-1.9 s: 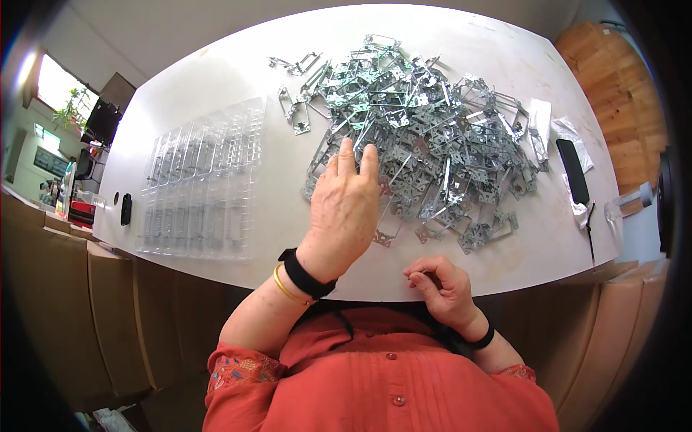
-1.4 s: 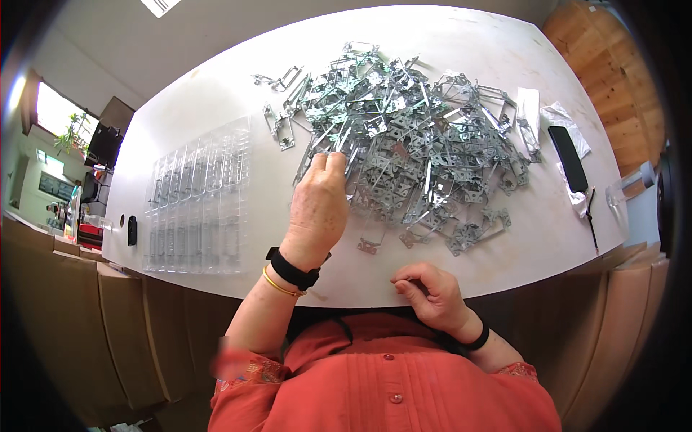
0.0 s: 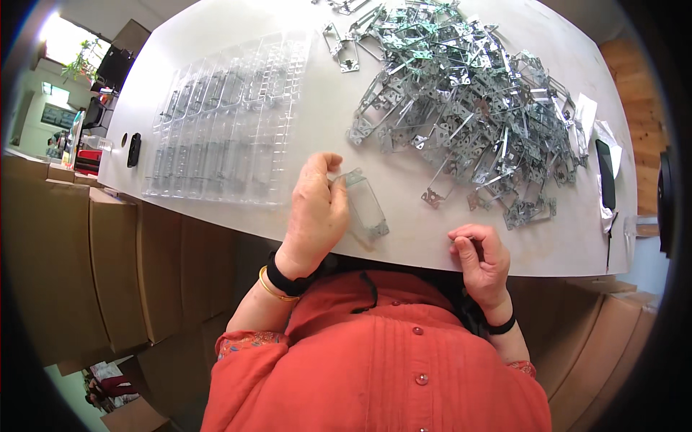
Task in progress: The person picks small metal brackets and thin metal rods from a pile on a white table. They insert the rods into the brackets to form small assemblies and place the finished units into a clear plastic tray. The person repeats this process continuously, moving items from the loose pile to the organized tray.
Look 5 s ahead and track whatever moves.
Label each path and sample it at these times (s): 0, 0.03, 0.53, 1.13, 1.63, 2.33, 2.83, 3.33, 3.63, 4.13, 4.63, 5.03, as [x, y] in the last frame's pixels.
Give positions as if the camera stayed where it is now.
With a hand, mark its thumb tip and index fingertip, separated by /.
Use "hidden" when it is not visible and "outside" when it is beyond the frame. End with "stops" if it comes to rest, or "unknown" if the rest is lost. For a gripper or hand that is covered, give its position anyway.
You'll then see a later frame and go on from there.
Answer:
rectangular metal bracket: [365, 205] [366, 204] [375, 199] [392, 207] [377, 205] [374, 205] [374, 213] [380, 224] [383, 226] [386, 225] [396, 222] [399, 221]
thin metal rod: [460, 238] [460, 238] [450, 234] [438, 229] [418, 222] [419, 217] [422, 212] [425, 206] [421, 206] [424, 205] [432, 203] [429, 202]
left hand: [337, 177]/[338, 164] [337, 176]/[336, 160] [384, 229]/[380, 212] [381, 227]/[381, 218] [359, 225]/[373, 201] [374, 227]/[360, 189] [365, 229]/[356, 197] [362, 236]/[364, 205] [362, 240]/[366, 208] [365, 238]/[370, 208] [381, 239]/[380, 205] [382, 236]/[382, 205]
right hand: [457, 240]/[461, 236] [458, 240]/[461, 236] [459, 231]/[461, 229] [436, 230]/[439, 227] [411, 222]/[415, 220] [417, 221]/[416, 214] [415, 214]/[415, 210] [425, 210]/[422, 199] [420, 209]/[419, 200] [419, 207]/[421, 200] [437, 203]/[435, 202] [434, 202]/[433, 197]

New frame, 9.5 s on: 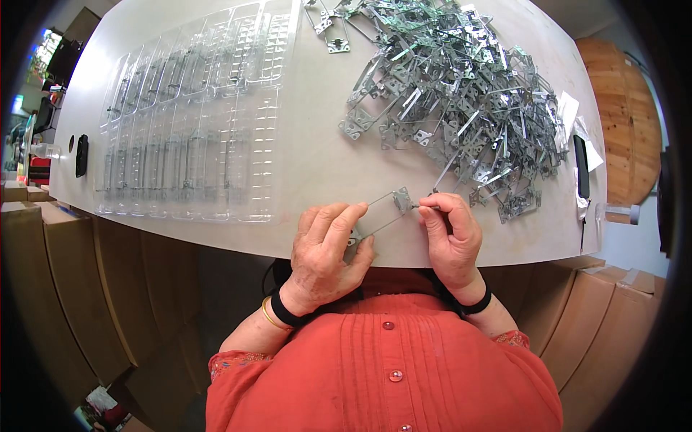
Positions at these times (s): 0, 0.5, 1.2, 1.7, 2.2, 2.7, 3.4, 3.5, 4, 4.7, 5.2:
thin metal rod: [424, 206] [424, 205] [424, 206] [423, 208] [422, 207] [425, 214] [411, 224] [409, 225] [399, 232] [398, 229] [429, 213]
left hand: [361, 237]/[364, 205] [361, 237]/[364, 205] [362, 237]/[364, 204] [362, 237]/[365, 205] [362, 237]/[364, 204] [362, 237]/[372, 205] [357, 221]/[364, 193] [359, 220]/[359, 192] [370, 213]/[362, 182] [383, 234]/[379, 191] [377, 235]/[380, 199]
right hand: [419, 210]/[425, 202] [420, 210]/[425, 200] [419, 210]/[424, 201] [418, 209]/[425, 202] [418, 208]/[423, 203] [423, 212]/[429, 209] [412, 216]/[419, 215] [411, 217]/[419, 215] [399, 237]/[408, 234] [401, 236]/[406, 231] [426, 218]/[424, 208]

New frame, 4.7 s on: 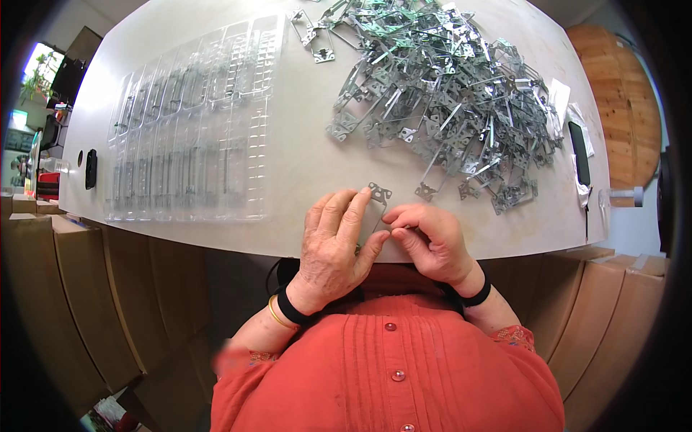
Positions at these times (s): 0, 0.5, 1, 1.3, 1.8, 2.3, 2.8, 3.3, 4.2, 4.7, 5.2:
rectangular metal bracket: [371, 215] [373, 220] [375, 220] [376, 220] [376, 220] [375, 221] [381, 227] stops
thin metal rod: [389, 225] [419, 208] stops
left hand: [377, 232]/[367, 188] [371, 233]/[368, 196] [376, 235]/[373, 202] [374, 233]/[374, 204] [375, 234]/[375, 203] [375, 234]/[375, 204] [376, 240]/[381, 211] stops
right hand: [393, 232]/[398, 226] [417, 212]/[413, 202] [413, 209]/[413, 200] stops

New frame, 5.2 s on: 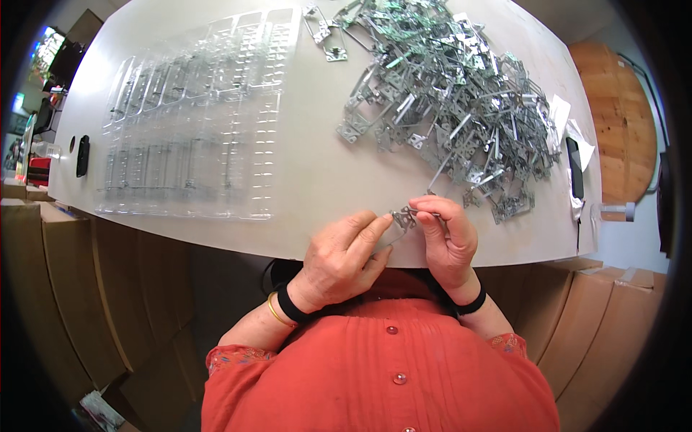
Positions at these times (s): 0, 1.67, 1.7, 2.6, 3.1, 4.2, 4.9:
rectangular metal bracket: [387, 232] [383, 226] [381, 226] [344, 237] [344, 237] [353, 208] [203, 83]
thin metal rod: [419, 212] [438, 216] [438, 216] [448, 215] [437, 216] [430, 213] [411, 205]
left hand: [382, 245]/[390, 216] [393, 228]/[384, 206] [391, 229]/[380, 207] [435, 276]/[457, 253] [463, 420]/[502, 413] [317, 244]/[326, 236] [189, 85]/[194, 85]
right hand: [417, 213]/[419, 206] [444, 216]/[442, 210] [443, 216]/[441, 211] [446, 211]/[441, 208] [442, 215]/[439, 210] [432, 212]/[428, 209] [416, 199]/[413, 198]

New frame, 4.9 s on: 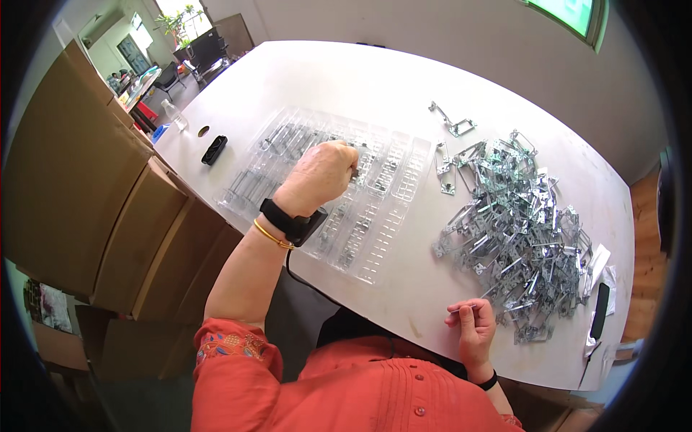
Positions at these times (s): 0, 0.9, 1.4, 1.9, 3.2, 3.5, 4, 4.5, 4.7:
rectangular metal bracket: [356, 170] [369, 166] stops
left hand: [349, 167]/[350, 168] [355, 167]/[358, 169] [352, 168]/[359, 168] [353, 167]/[359, 167] [528, 377]/[533, 371] [526, 367]/[530, 362] [526, 360]/[530, 356] [529, 356]/[533, 352] [528, 354]/[533, 350]

